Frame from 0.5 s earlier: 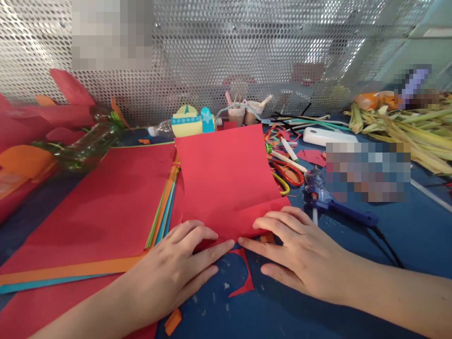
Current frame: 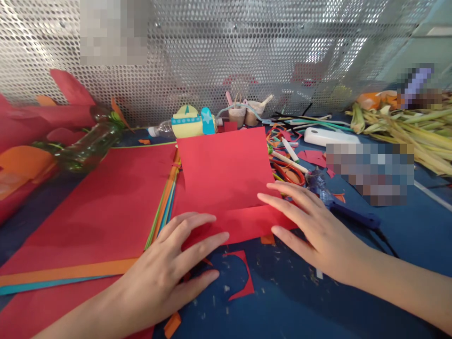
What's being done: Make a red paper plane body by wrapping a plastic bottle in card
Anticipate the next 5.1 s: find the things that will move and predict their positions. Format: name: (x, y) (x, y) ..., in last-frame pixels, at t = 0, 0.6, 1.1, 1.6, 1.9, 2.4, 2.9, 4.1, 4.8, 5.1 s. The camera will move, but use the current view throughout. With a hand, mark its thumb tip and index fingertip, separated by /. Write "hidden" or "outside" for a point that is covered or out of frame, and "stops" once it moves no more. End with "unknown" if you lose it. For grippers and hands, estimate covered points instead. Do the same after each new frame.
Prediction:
left hand: (207, 258)/(228, 238) (203, 243)/(206, 217) (203, 242)/(212, 227) (196, 243)/(218, 242) (195, 263)/(228, 251) (219, 273)/(237, 249) (238, 274)/(250, 243) (243, 282)/(257, 242) (242, 286)/(252, 244) (220, 292)/(237, 250)
right hand: (275, 227)/(260, 199) (272, 226)/(277, 219) (272, 220)/(278, 210) (269, 221)/(276, 214) (269, 222)/(276, 217) (270, 223)/(275, 215) (269, 224)/(275, 217) (291, 239)/(295, 248) (284, 248)/(278, 252) (288, 246)/(283, 254)

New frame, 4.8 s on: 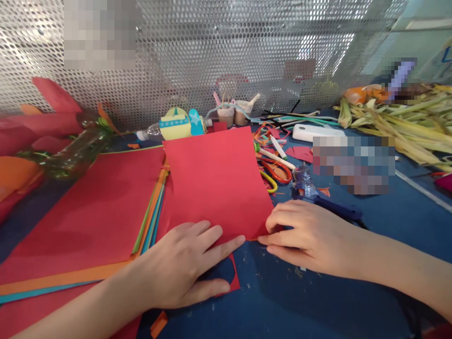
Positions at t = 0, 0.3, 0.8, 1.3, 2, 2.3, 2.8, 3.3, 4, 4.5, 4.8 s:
red card sheet: (215, 187) (215, 188) (217, 190) (217, 192) (218, 181) (217, 193) (230, 191) (278, 144) (246, 177) (238, 172) (234, 170)
left hand: (227, 284)/(239, 242) (204, 291)/(223, 249) (165, 275)/(180, 265) (183, 255)/(191, 219) (199, 233)/(193, 206) (226, 246)/(224, 231) (242, 228)/(237, 193) (247, 212)/(232, 207) (257, 228)/(255, 226) (253, 222)/(251, 224) (248, 221)/(248, 224)
right hand: (267, 245)/(264, 249) (271, 242)/(268, 250) (272, 243)/(263, 252) (270, 237)/(256, 237) (282, 191)/(281, 159) (277, 201)/(272, 161) (279, 195)/(270, 185) (325, 157)/(315, 155) (266, 214)/(261, 207) (293, 172)/(280, 188) (319, 150)/(297, 153)

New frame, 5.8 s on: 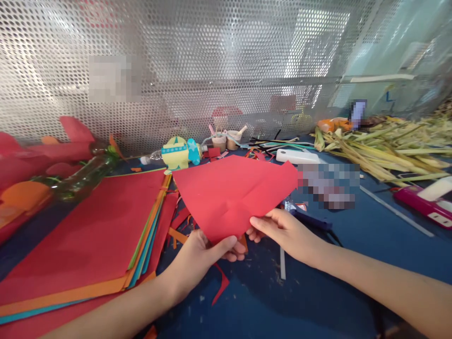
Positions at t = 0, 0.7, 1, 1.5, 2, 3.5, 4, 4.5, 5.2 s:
red card sheet: (233, 194) (230, 193) (228, 191) (229, 191) (228, 189) (244, 182) (283, 211) (259, 194) (225, 182)
left hand: (241, 237)/(243, 245) (244, 244)/(246, 250) (244, 242)/(245, 252) (241, 240)/(242, 251) (243, 240)/(241, 252) (243, 242)/(236, 255) (242, 265)/(237, 219) (223, 239)/(225, 203) (185, 184)/(188, 174)
right hand: (247, 220)/(249, 232) (247, 238)/(248, 240) (251, 214)/(254, 232) (249, 216)/(252, 229) (246, 222)/(248, 226) (262, 198)/(266, 207) (253, 260)/(247, 248) unknown

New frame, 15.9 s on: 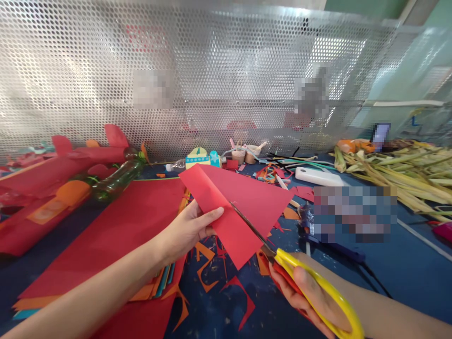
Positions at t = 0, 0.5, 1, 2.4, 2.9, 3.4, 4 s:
red card sheet: (237, 207) (235, 209) (244, 218) (253, 223) (253, 224) (250, 222) (246, 219)
left hand: (225, 209)/(226, 204) (221, 198)/(222, 199) (229, 211)/(228, 213) (238, 220)/(236, 216) (238, 220)/(238, 215) (235, 219)/(237, 210) (235, 218)/(234, 210)

